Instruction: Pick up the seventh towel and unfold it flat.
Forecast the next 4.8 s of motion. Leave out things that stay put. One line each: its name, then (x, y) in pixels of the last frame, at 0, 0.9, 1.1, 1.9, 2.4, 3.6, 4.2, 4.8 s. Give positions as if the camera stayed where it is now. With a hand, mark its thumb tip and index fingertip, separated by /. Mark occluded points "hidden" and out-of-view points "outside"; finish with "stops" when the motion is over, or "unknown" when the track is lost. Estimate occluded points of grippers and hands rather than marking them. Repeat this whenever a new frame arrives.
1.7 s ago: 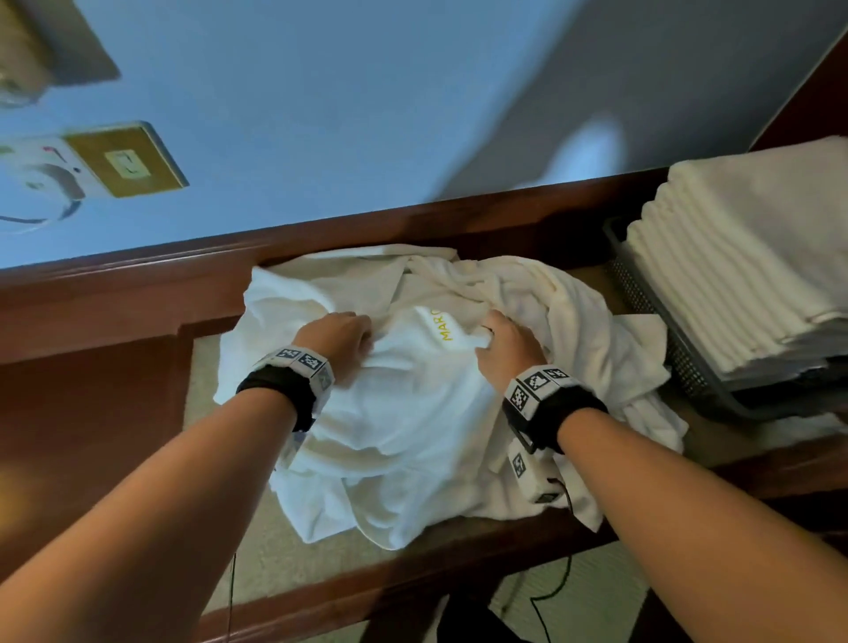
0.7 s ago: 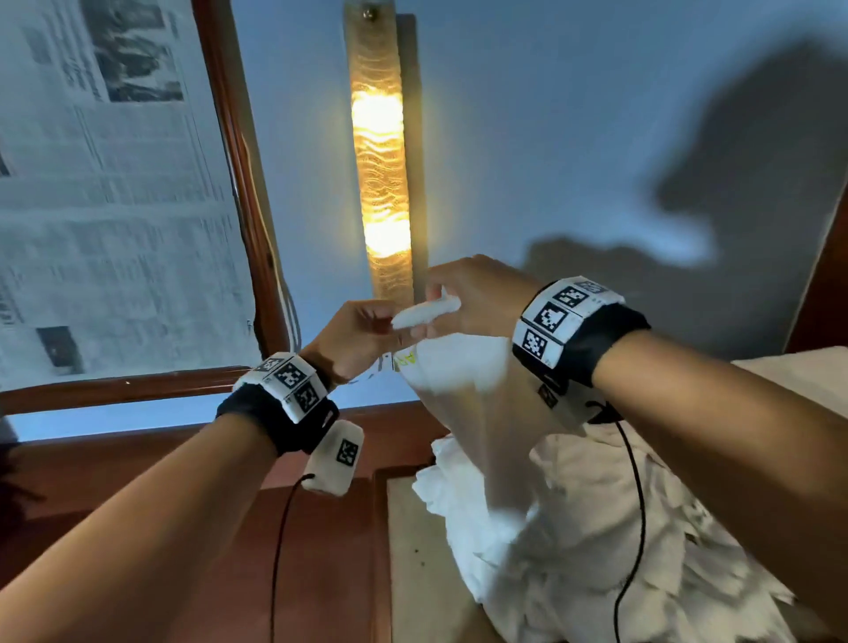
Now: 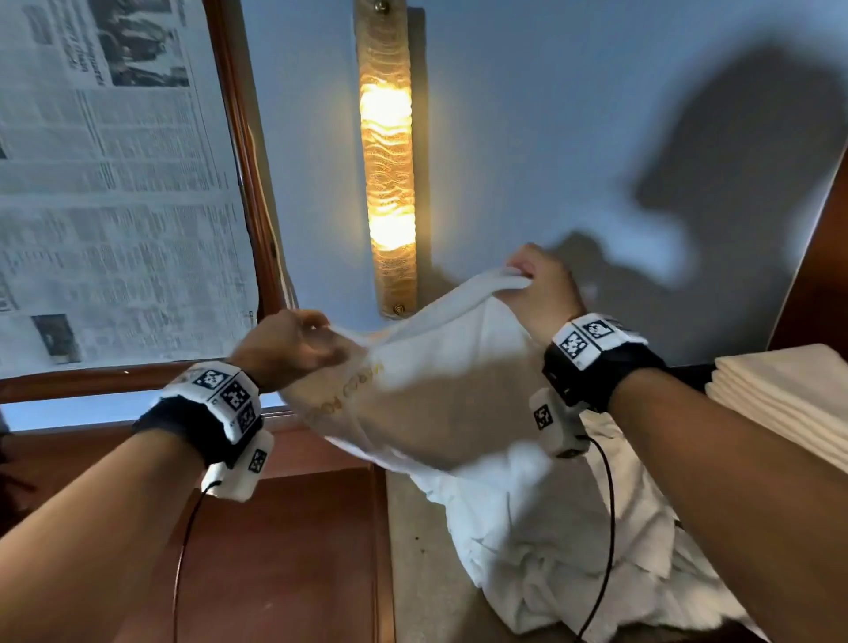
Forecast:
white towel with gold lettering: (444, 398) (408, 424) (391, 437) (270, 455) (259, 528) (276, 541) outside outside
left hand: (365, 349)/(335, 341) (342, 320)/(351, 330) (322, 304)/(327, 321) (260, 337)/(287, 351) (232, 366)/(245, 390) (254, 396)/(248, 420) outside outside
right hand: (500, 287)/(506, 282) (388, 311)/(388, 315) (389, 376)/(397, 379) (277, 341)/(291, 352) (418, 439)/(409, 434) (294, 372)/(292, 387) (217, 592)/(204, 616) outside

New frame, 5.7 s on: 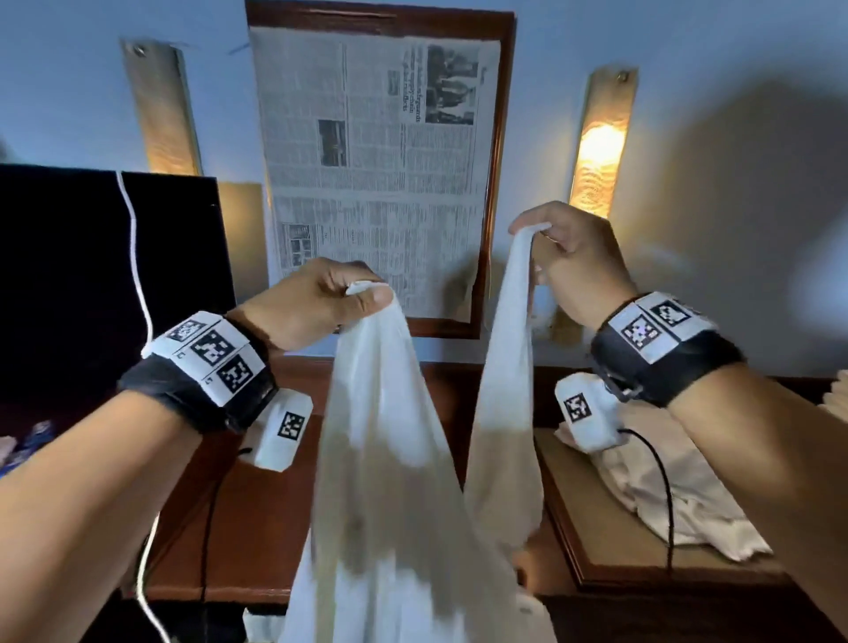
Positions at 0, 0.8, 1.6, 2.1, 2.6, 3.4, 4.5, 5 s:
white towel with gold lettering: (404, 504) (448, 319) (440, 397) (490, 461) (523, 457) (460, 486) (434, 499) (412, 511)
left hand: (397, 284)/(392, 311) (439, 148)/(411, 153) (455, 251)/(434, 243) (481, 310)/(473, 324) (493, 304)/(483, 326) (401, 310)/(411, 317) (441, 336)/(434, 361) (392, 317)/(377, 335)
right hand: (537, 237)/(509, 231) (446, 132)/(440, 131) (440, 255)/(422, 251) (477, 290)/(487, 296) (513, 321)/(521, 336) (623, 544)/(621, 548) (474, 486)/(476, 502) outside

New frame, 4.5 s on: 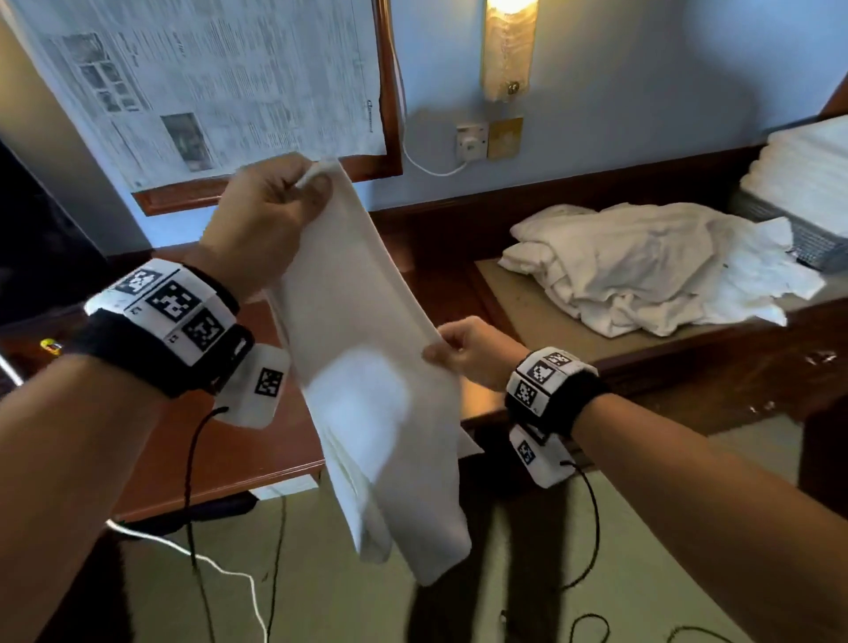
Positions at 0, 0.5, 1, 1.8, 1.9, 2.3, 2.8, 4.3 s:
white towel with gold lettering: (375, 384) (358, 396) (397, 370) (471, 349) (475, 346) (478, 338) (455, 390) (421, 354)
left hand: (329, 173)/(324, 214) (237, 155)/(232, 192) (412, 217)/(418, 226) (439, 194)/(436, 199) (440, 216)/(443, 228) (430, 315)/(425, 344) (415, 252)/(414, 275) (261, 381)/(257, 382)
right hand: (421, 352)/(427, 368) (560, 446)/(556, 451) (418, 235)/(407, 218) (445, 182)/(450, 198) (453, 175)/(452, 189) (466, 116)/(454, 126) (434, 298)/(422, 301) (452, 139)/(455, 162)

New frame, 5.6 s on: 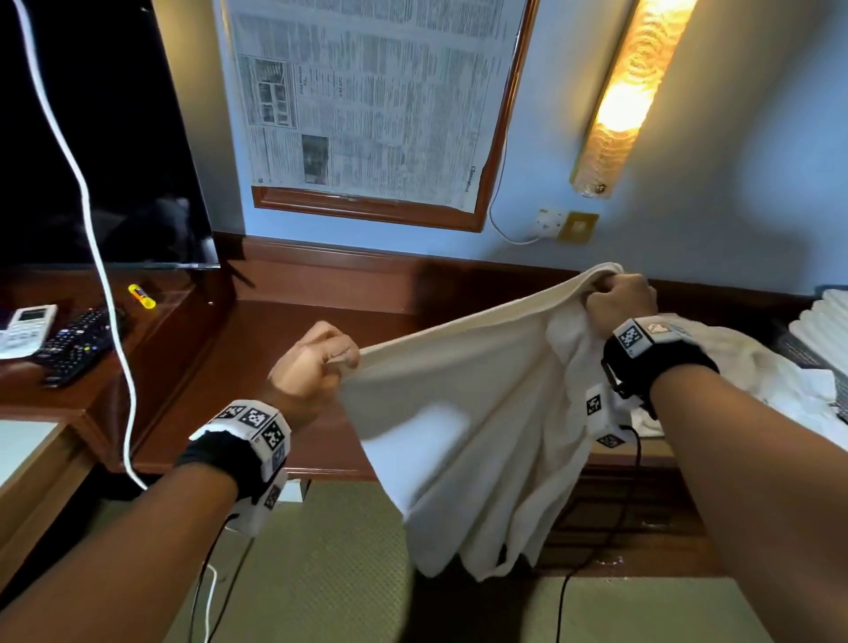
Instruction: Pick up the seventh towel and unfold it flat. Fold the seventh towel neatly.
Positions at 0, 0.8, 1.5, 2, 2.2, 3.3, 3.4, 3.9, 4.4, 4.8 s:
white towel with gold lettering: (477, 418) (395, 488) (389, 461) (385, 378) (392, 359) (387, 378) (386, 379) (385, 372) stops
left hand: (334, 374)/(356, 370) (249, 385)/(253, 385) (161, 380)/(176, 373) (214, 287)/(207, 280) (236, 265)/(238, 263) (339, 394)/(323, 378) (337, 391)/(320, 378) (343, 405)/(325, 386) (344, 394)/(329, 372) (343, 407)/(331, 382)
right hand: (595, 297)/(588, 287) (568, 421)/(564, 421) (602, 414)/(596, 400) (564, 320)/(567, 313) (535, 294)/(537, 280) (455, 404)/(470, 390) (456, 405)/(471, 390) (449, 413)/(466, 396) (444, 392)/(459, 375) (440, 405)/(455, 386)

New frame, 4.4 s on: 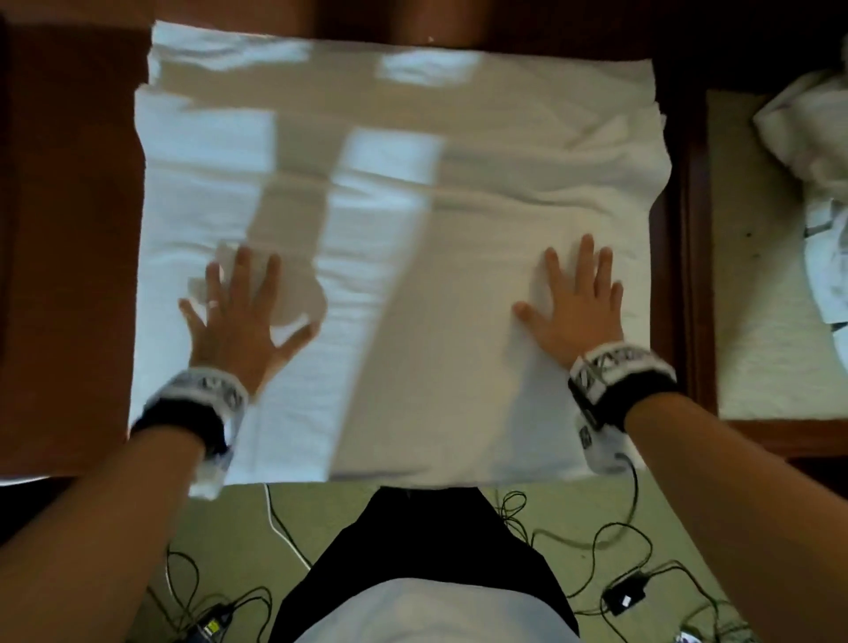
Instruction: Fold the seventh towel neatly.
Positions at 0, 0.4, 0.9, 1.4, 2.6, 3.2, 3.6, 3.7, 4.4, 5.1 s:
white towel with gold lettering: (398, 265) (397, 254) (386, 261) (381, 275) (372, 285) (383, 271) (388, 275) (390, 276) (396, 270) (394, 281)
left hand: (319, 333)/(280, 264) (322, 352)/(288, 288) (351, 405)/(322, 348) (353, 403)/(322, 346) (351, 402)/(314, 349) (353, 399)/(315, 349) (354, 397)/(317, 349) (355, 400)/(318, 348) (343, 376)/(295, 324) (328, 422)/(283, 370)
right hand: (518, 305)/(550, 253) (507, 330)/(538, 277) (635, 420)/(651, 404) (654, 419)/(657, 434) (584, 424)/(611, 408) (603, 246)/(599, 224) (585, 252)/(595, 220) (587, 272)/(595, 232) (547, 377)/(581, 321) (343, 341)/(341, 295)

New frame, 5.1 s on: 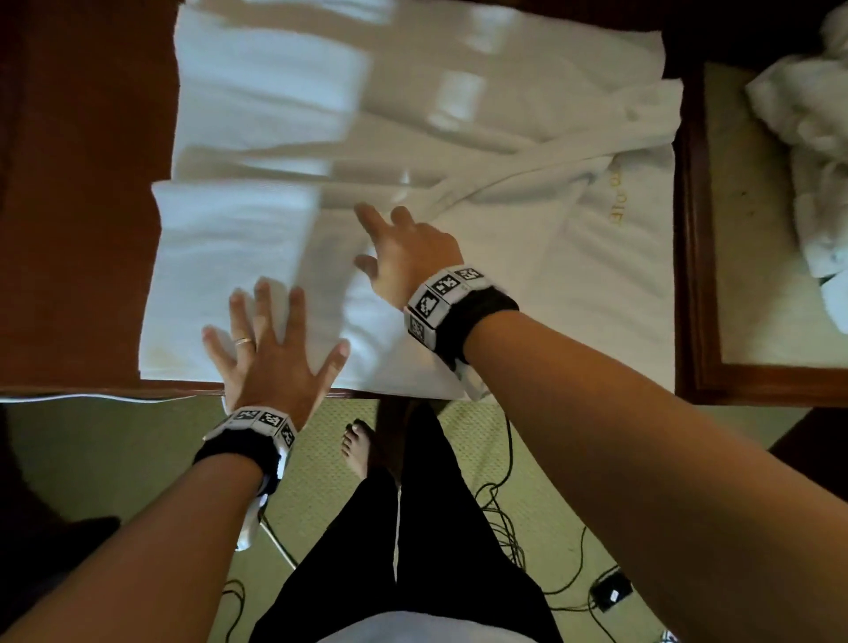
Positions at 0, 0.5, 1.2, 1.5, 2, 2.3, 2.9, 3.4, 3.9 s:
white towel with gold lettering: (417, 199) (410, 201) (418, 221) (417, 212) (408, 196) (411, 193) (422, 191) (422, 205) (418, 208)
left hand: (341, 344)/(295, 292) (341, 344)/(295, 291) (333, 361)/(283, 306) (412, 336)/(377, 292) (428, 328)/(399, 279) (428, 329)/(398, 281) (430, 326)/(399, 276) (435, 331)/(399, 281) (367, 337)/(335, 284)
right hand: (363, 255)/(362, 210) (495, 245)/(491, 227) (671, 378)/(667, 384) (671, 281)/(658, 287) (609, 198)/(631, 193) (630, 196)/(630, 196) (670, 273)/(677, 265) (654, 374)/(664, 374) (565, 357)/(584, 317)

